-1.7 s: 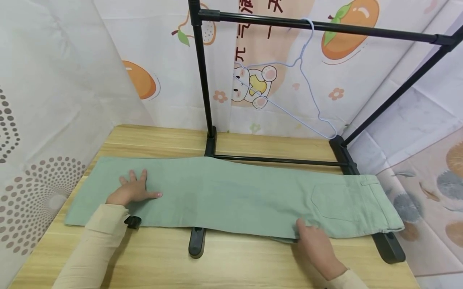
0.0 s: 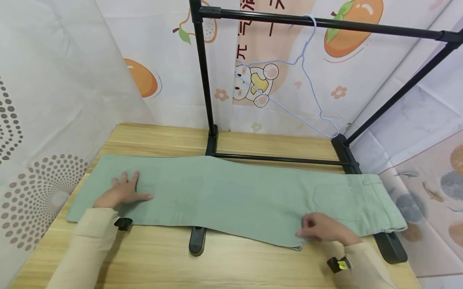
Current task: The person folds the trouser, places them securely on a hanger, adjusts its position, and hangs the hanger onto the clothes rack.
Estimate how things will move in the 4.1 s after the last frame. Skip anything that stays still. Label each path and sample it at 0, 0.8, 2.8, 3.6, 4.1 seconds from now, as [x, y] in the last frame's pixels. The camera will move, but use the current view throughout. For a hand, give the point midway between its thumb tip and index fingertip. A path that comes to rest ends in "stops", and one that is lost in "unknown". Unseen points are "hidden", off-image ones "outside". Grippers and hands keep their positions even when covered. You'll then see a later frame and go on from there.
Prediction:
left hand: [139, 186] [133, 186] [146, 179] [157, 174] [138, 173]
right hand: [305, 233] [380, 208] [354, 168] [305, 195] unknown

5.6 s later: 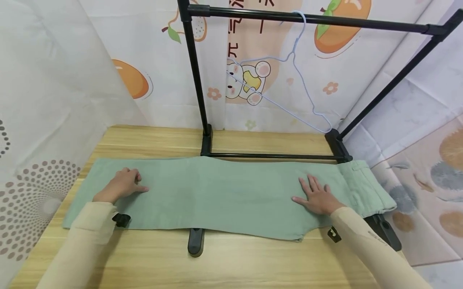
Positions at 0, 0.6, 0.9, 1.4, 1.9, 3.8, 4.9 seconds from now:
left hand: [138, 188] [109, 190] [108, 189] [109, 189] [107, 189] [81, 183] [88, 192]

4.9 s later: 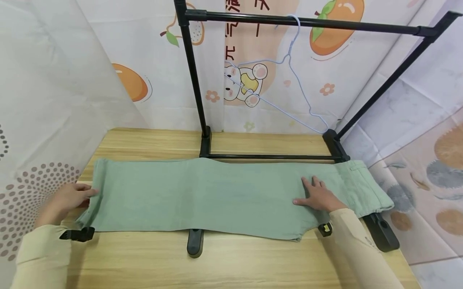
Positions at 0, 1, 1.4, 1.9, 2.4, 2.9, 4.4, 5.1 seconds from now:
light green trousers: [231, 197] [235, 198] [237, 198] [239, 198] [242, 199] [247, 198] [258, 198] [255, 199]
left hand: [90, 194] [122, 179] [132, 174] [146, 172] [160, 171] [175, 170] [210, 171] [211, 172]
right hand: [298, 192] [297, 192] [297, 192] [298, 192] [296, 192] [295, 193] [292, 190] [267, 189]

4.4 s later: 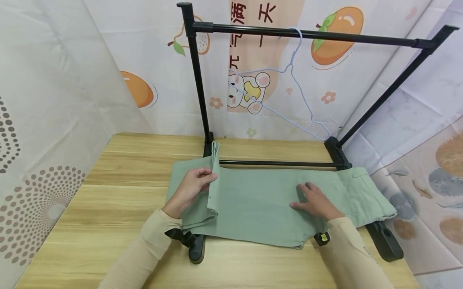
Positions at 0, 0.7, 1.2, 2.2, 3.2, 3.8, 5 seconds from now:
light green trousers: [260, 204] [257, 204] [261, 215] [275, 196] [275, 203] [276, 203] [280, 200]
left hand: [214, 176] [214, 177] [215, 177] [217, 178] [215, 178] [214, 177] [217, 200]
right hand: [294, 196] [269, 195] [252, 196] [224, 205] [219, 205] [219, 205] [231, 196]

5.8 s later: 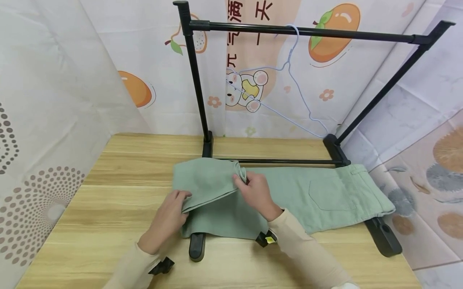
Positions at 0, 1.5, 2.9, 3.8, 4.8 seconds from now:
light green trousers: [282, 197] [234, 203] [255, 196] [272, 193] [281, 198]
left hand: [185, 207] [124, 195] [164, 201] [188, 201] [200, 206]
right hand: [239, 184] [220, 161] [292, 151] [335, 150] [367, 209]

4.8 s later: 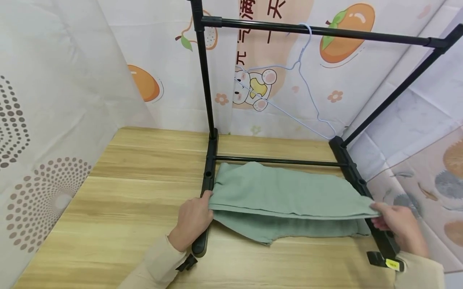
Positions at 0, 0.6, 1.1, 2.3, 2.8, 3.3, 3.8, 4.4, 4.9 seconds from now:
light green trousers: [286, 198] [285, 203] [287, 203] [281, 204] [264, 210] [263, 211] [264, 210] [264, 206] [264, 206]
left hand: [205, 203] [205, 204] [204, 209] [212, 198] [189, 233] [198, 165] [206, 171] [198, 167] [199, 166]
right hand: [373, 212] [355, 218] [358, 217] [343, 218] [330, 214] [331, 209] stops

